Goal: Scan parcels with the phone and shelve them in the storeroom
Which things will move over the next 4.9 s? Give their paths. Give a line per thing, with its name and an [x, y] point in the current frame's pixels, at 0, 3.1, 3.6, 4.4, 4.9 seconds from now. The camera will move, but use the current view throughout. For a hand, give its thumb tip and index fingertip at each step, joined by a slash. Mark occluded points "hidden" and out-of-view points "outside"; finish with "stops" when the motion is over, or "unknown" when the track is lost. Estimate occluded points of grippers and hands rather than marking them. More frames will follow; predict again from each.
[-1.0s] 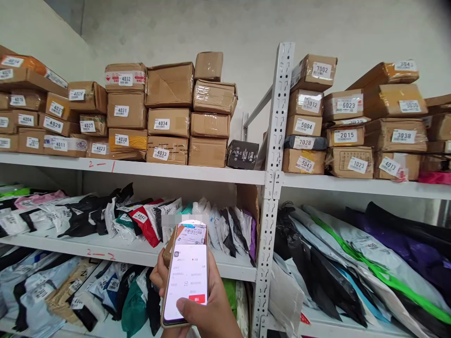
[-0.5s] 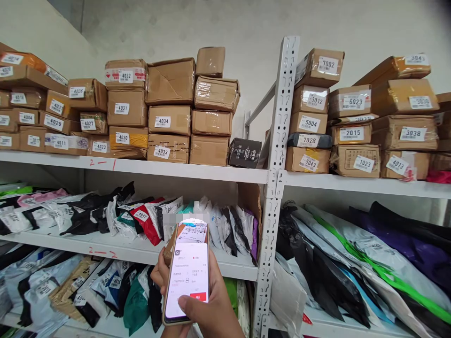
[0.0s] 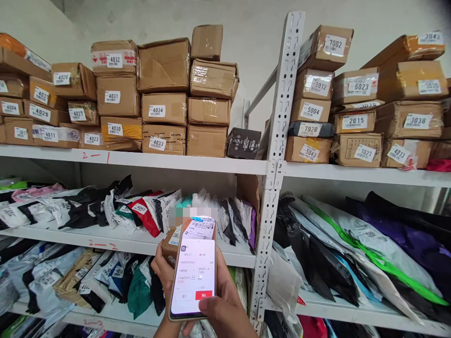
smartphone: [195, 268] hidden hidden [204, 315] [208, 319]
small taped brown cardboard parcel: [174, 240] [250, 115] stops
flat brown cardboard box with white label: hidden [201, 236] [193, 252] stops
left hand: [189, 254]/[162, 244] [211, 241]/[193, 227] [193, 265]/[166, 250] [186, 275]/[171, 241] [186, 275]/[173, 241]

